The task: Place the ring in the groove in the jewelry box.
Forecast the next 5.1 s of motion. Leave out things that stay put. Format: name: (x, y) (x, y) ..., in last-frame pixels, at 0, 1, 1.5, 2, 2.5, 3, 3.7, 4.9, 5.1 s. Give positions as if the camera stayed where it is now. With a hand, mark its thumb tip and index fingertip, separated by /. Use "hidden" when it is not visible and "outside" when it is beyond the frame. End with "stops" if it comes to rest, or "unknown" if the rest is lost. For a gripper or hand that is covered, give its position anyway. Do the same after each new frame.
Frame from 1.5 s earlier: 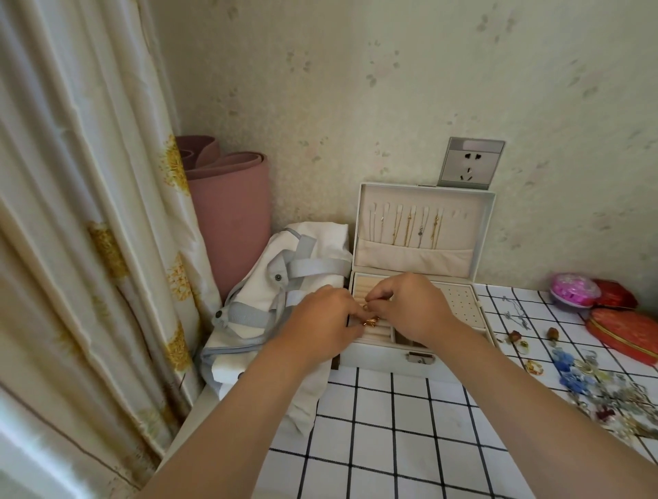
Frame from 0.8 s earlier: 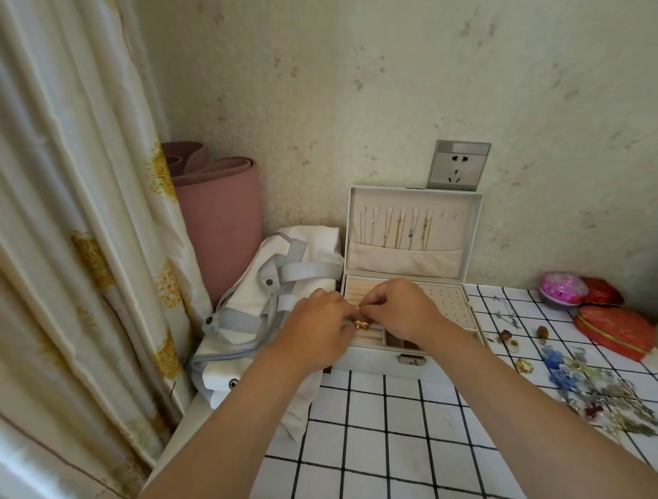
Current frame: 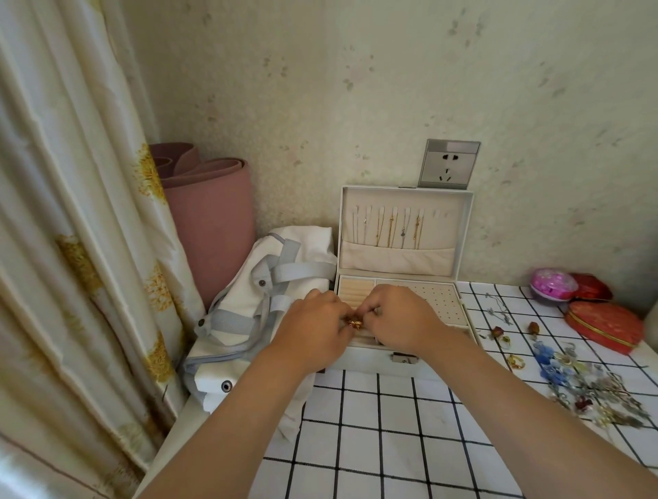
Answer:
gold ring: (515, 362) (515, 362) (505, 354) (495, 333) (486, 333) (473, 320) (366, 297) (353, 299) (352, 309)
left hand: (353, 320)/(358, 310) (502, 350)/(502, 326) (505, 354)/(506, 323) (493, 325)/(498, 317) (487, 324)/(491, 321) (472, 315)/(480, 312) (366, 292)/(373, 289) (350, 297)/(354, 290) (346, 303)/(354, 297)
right hand: (367, 314)/(353, 321) (522, 359)/(508, 339) (514, 352)/(501, 349) (527, 334)/(517, 324) (506, 344)/(494, 338) (496, 336)/(498, 336) (405, 309)/(402, 310) (354, 297)/(352, 292) (359, 305)/(352, 304)

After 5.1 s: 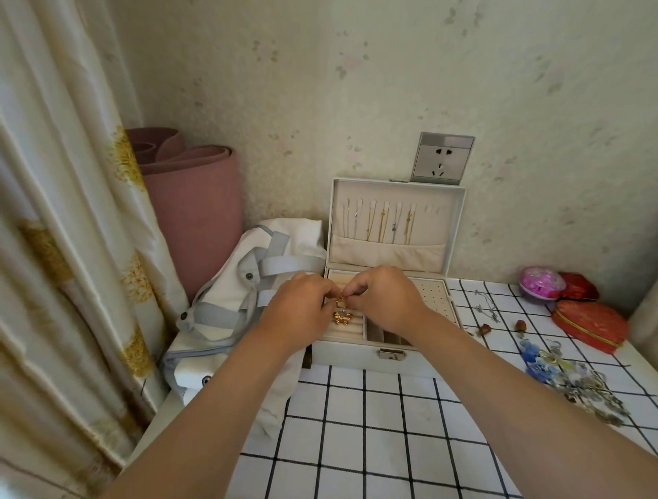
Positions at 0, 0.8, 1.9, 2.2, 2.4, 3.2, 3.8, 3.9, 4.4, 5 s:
gold ring with green stone: hidden (379, 302) (341, 285) (343, 301) stops
red-brown earring: (484, 329) (484, 329) (484, 329) (484, 329) (484, 329) (484, 329) (484, 329) (484, 329) (483, 314) (482, 291)
red-brown earring: (520, 326) (520, 326) (520, 326) (520, 326) (520, 326) (520, 326) (520, 326) (520, 326) (526, 329) (511, 299)
left hand: (334, 298)/(343, 292) (348, 306)/(350, 299) (336, 286)/(339, 280) (336, 296)/(343, 286) (339, 299)/(344, 294) (355, 296)/(351, 284) (489, 313)/(487, 303) (500, 317)/(498, 309) (474, 330)/(482, 325) (487, 295)/(493, 288)
right hand: (347, 300)/(340, 299) (383, 292)/(375, 294) (344, 285)/(340, 278) (345, 296)/(338, 295) (348, 296)/(338, 296) (364, 292)/(351, 284) (525, 317)/(510, 304) (540, 325)/(518, 307) (537, 334)/(509, 320) (513, 299)/(505, 288)

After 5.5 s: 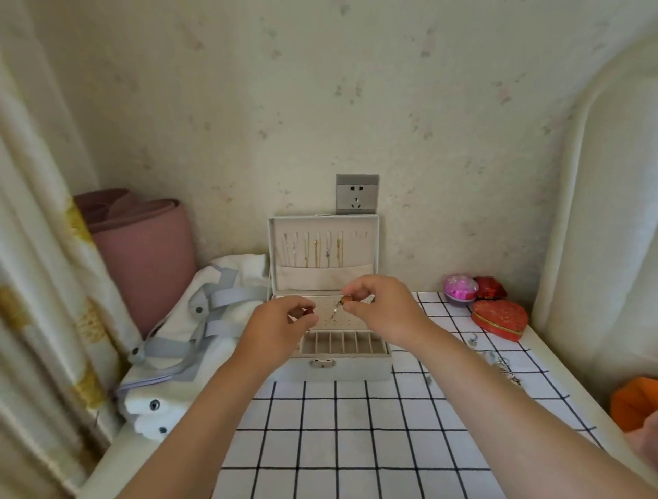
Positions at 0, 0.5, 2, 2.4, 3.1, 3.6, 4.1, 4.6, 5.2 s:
red-brown earring: (306, 312) (297, 335) hidden hidden (309, 347) stops
red-brown earring: (343, 300) (313, 316) (310, 333) (311, 335) (312, 340) (312, 340) (312, 340) (312, 340) hidden
blue flower earring: (449, 349) (449, 349) (449, 349) (449, 349) (449, 349) (449, 349) (445, 350) (439, 342) (371, 307)
blue flower earring: (455, 364) (455, 364) (455, 364) (455, 364) (455, 364) (455, 364) (453, 364) (454, 355) (396, 311)
left hand: (316, 315)/(317, 306) (301, 335)/(307, 326) (308, 338)/(314, 337) (309, 339)/(314, 340) (396, 333)/(399, 324) (425, 348)/(450, 324) (436, 345)/(434, 340) (437, 337)/(438, 338) (379, 309)/(378, 307)
right hand: (344, 302)/(341, 292) (313, 317)/(307, 308) (309, 329)/(300, 330) (319, 330)/(307, 338) (426, 331)/(414, 324) (468, 358)/(450, 352) (468, 357)/(454, 355) (464, 345)/(456, 352) (402, 306)/(395, 302)

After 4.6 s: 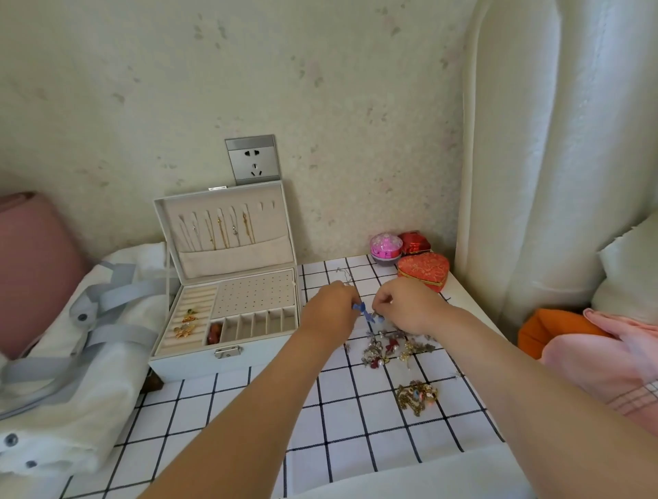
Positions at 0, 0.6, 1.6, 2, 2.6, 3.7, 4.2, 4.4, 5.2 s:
blue flower earring: (359, 307) (270, 284) (199, 306) (198, 298) (208, 304) (204, 312) (221, 333) stops
blue flower earring: (372, 317) (301, 283) (241, 304) hidden hidden hidden hidden (217, 307) (217, 307)
left hand: (355, 302)/(358, 302) (279, 284)/(279, 283) (207, 311)/(205, 302) (203, 296)/(210, 293) (203, 296)/(216, 301) (218, 317)/(206, 317) (216, 338)/(222, 335) (215, 337)/(222, 334) (221, 341)/(231, 330)
right hand: (381, 305)/(374, 314) (307, 277)/(299, 274) (248, 288)/(243, 283) (206, 303)/(199, 297) (215, 307)/(208, 300) (213, 314)/(201, 314) (228, 326)/(217, 332) (228, 326)/(216, 336) (239, 331)/(229, 339)

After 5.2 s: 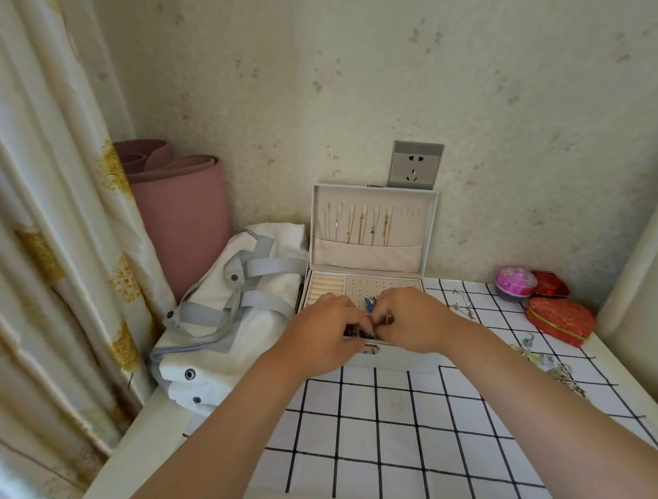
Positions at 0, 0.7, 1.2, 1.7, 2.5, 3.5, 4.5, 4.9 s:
blue flower earring: (370, 303) (374, 303) (369, 304) (368, 303) (353, 296) (357, 299) (366, 322) (366, 326)
left hand: (366, 338)/(376, 329) (368, 337)/(375, 325) (356, 311)/(361, 297) (358, 304)/(360, 288) (342, 285)/(345, 266) (360, 296)/(353, 290) (357, 318)/(363, 311) (363, 325)/(366, 315)
right hand: (378, 331)/(368, 337) (389, 299)/(381, 302) (376, 303)/(368, 299) (369, 303)/(371, 304) (358, 289)/(353, 294) (359, 300)/(350, 286) (371, 315)/(358, 319) (376, 321)/(365, 327)

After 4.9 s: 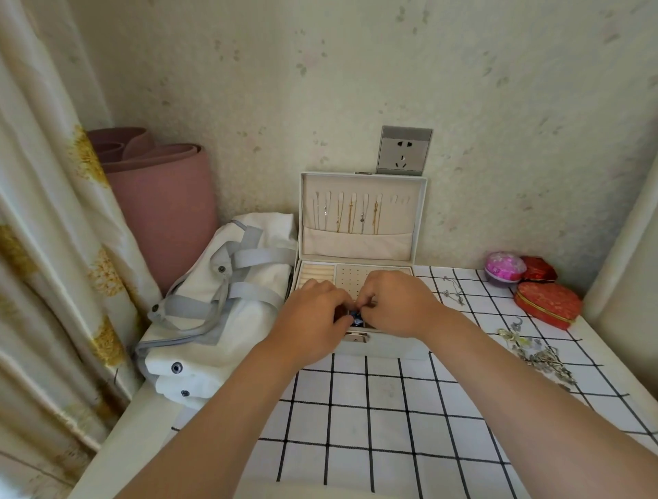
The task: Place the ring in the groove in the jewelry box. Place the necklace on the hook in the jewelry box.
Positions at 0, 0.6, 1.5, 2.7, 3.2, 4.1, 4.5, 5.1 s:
thin silver necklace: (453, 293) (453, 293) (464, 295) (456, 292) (407, 280) (368, 273) (373, 273) (381, 270)
left hand: (353, 314)/(357, 304) (361, 306)/(360, 295) (450, 300)/(456, 291) (452, 268)/(464, 267) (401, 273)/(412, 275) (366, 260)/(378, 264) (364, 264)/(372, 267) (331, 267)/(337, 274)
right hand: (366, 309)/(355, 316) (375, 306)/(358, 302) (490, 321)/(458, 299) (458, 283)/(453, 289) (404, 280)/(396, 278) (371, 270)/(364, 279) (377, 270)/(374, 287) (423, 235)/(433, 252)

